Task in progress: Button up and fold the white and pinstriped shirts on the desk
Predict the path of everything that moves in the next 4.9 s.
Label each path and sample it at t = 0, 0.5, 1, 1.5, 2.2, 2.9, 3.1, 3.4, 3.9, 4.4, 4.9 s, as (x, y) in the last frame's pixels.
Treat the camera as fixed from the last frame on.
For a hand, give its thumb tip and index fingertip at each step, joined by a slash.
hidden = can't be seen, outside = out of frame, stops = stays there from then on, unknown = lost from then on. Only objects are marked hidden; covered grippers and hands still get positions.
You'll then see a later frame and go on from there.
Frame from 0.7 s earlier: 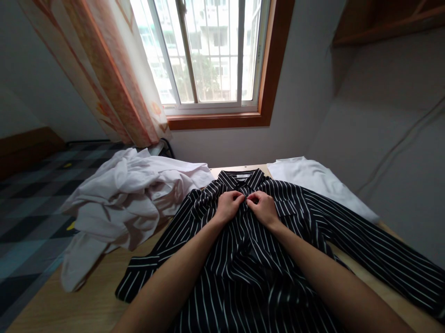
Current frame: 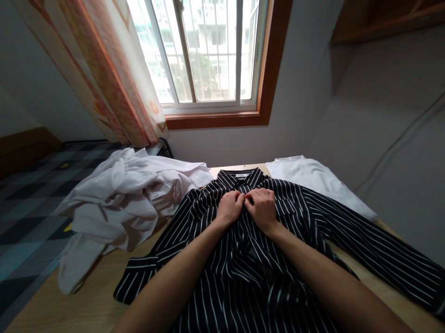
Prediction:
black pinstriped shirt: (247, 248) (246, 248) (246, 248) (247, 250) (258, 239) (258, 244) (258, 246) (260, 249) (257, 252) stops
left hand: (243, 194)/(244, 202) (241, 194)/(243, 200) (241, 199)/(241, 201) (209, 184)/(204, 186) (204, 162)/(203, 160) (216, 304)/(226, 255) (210, 317)/(221, 262) (216, 275)/(220, 250) (247, 222)/(244, 214) (247, 223)/(244, 221) (247, 219)/(245, 217)
right hand: (245, 197)/(246, 200) (246, 197)/(246, 200) (248, 195)/(248, 199) (289, 184)/(293, 181) (302, 171)/(303, 168) (298, 229)/(294, 208) (303, 250)/(294, 225) (300, 241)/(298, 231) (252, 222)/(253, 218) (261, 227)/(265, 232) (252, 220)/(256, 217)

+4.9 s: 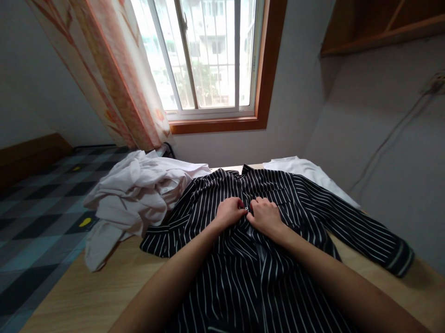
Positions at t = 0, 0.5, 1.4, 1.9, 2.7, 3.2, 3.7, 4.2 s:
black pinstriped shirt: (252, 240) (253, 237) (253, 236) (253, 236) (252, 236) (252, 236) (251, 235) (249, 228)
left hand: (245, 211)/(243, 209) (247, 208)/(246, 210) (247, 205)/(247, 210) (246, 205)/(247, 209) (247, 203)/(249, 209) (246, 205)/(247, 207) (226, 183)/(223, 179) (216, 176)/(218, 174)
right hand: (249, 211)/(252, 209) (256, 207)/(254, 208) (254, 204)/(251, 204) (253, 206)/(249, 205) (250, 206)/(251, 210) (253, 203)/(252, 206) (268, 179)/(270, 175) (271, 171)/(269, 171)

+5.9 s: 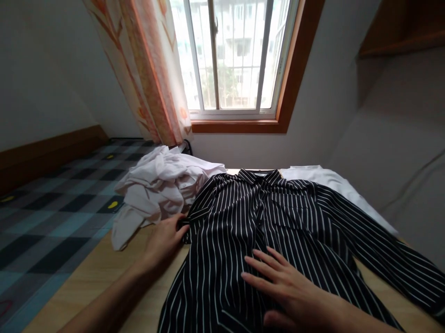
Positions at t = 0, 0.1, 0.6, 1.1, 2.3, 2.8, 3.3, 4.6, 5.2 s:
right hand: (268, 323)/(242, 277) outside/(243, 282) (267, 321)/(248, 279) (278, 270)/(265, 252) (273, 239)/(267, 225) (272, 242)/(268, 239) (276, 234)/(269, 227) (272, 232)/(267, 222) (271, 227)/(266, 226)

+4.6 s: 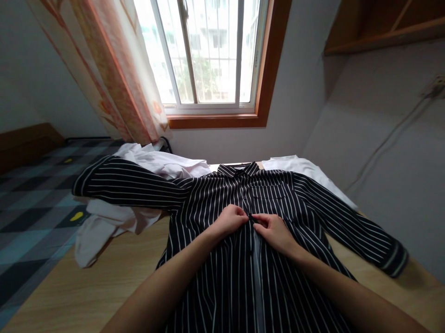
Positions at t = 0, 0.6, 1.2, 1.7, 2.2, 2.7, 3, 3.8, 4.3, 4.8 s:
left hand: (246, 219)/(247, 223) (248, 218)/(248, 222) (249, 216)/(250, 222) (245, 219)/(247, 215) (243, 217)/(246, 214) (244, 219)/(246, 214) (245, 220)/(246, 214) (244, 218)/(248, 216) (252, 220)/(248, 203) (229, 190)/(226, 177)
right hand: (255, 224)/(250, 215) (254, 218)/(249, 218) (252, 219)/(252, 221) (251, 220)/(252, 225) (252, 217)/(250, 221) (253, 218)/(253, 223) (253, 218)/(252, 224) (253, 216)/(252, 221) (260, 206)/(258, 203) (289, 175)/(294, 169)

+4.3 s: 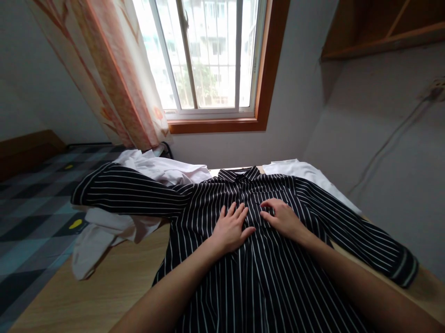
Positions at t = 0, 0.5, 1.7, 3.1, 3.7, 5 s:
black pinstriped shirt: (251, 236) (249, 233) (246, 224) (251, 229) (252, 227) (254, 227)
left hand: (255, 227)/(250, 208) (231, 196)/(227, 182) (201, 165)/(202, 168) (242, 231)/(244, 232) (248, 230)/(249, 233) (251, 232)/(252, 235)
right hand: (262, 212)/(260, 209) (291, 179)/(295, 173) (291, 172)/(292, 167) (255, 234)/(256, 235) (258, 230)/(255, 231) (257, 229)/(253, 229)

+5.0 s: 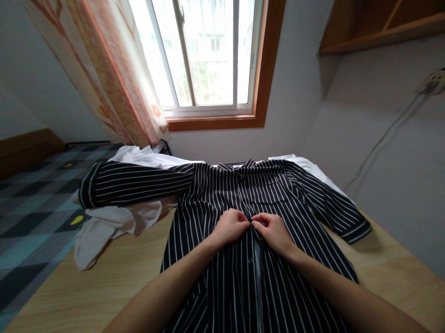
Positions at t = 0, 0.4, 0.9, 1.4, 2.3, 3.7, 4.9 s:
left hand: (247, 225)/(248, 228) (248, 223)/(249, 228) (247, 222)/(248, 230) (247, 220)/(247, 228) (230, 237)/(226, 216) (249, 290)/(235, 277) (243, 229)/(245, 233)
right hand: (252, 222)/(249, 222) (252, 221)/(251, 221) (254, 224)/(252, 227) (253, 224)/(252, 228) (280, 226)/(278, 210) (245, 238)/(251, 237) (259, 227)/(257, 227)

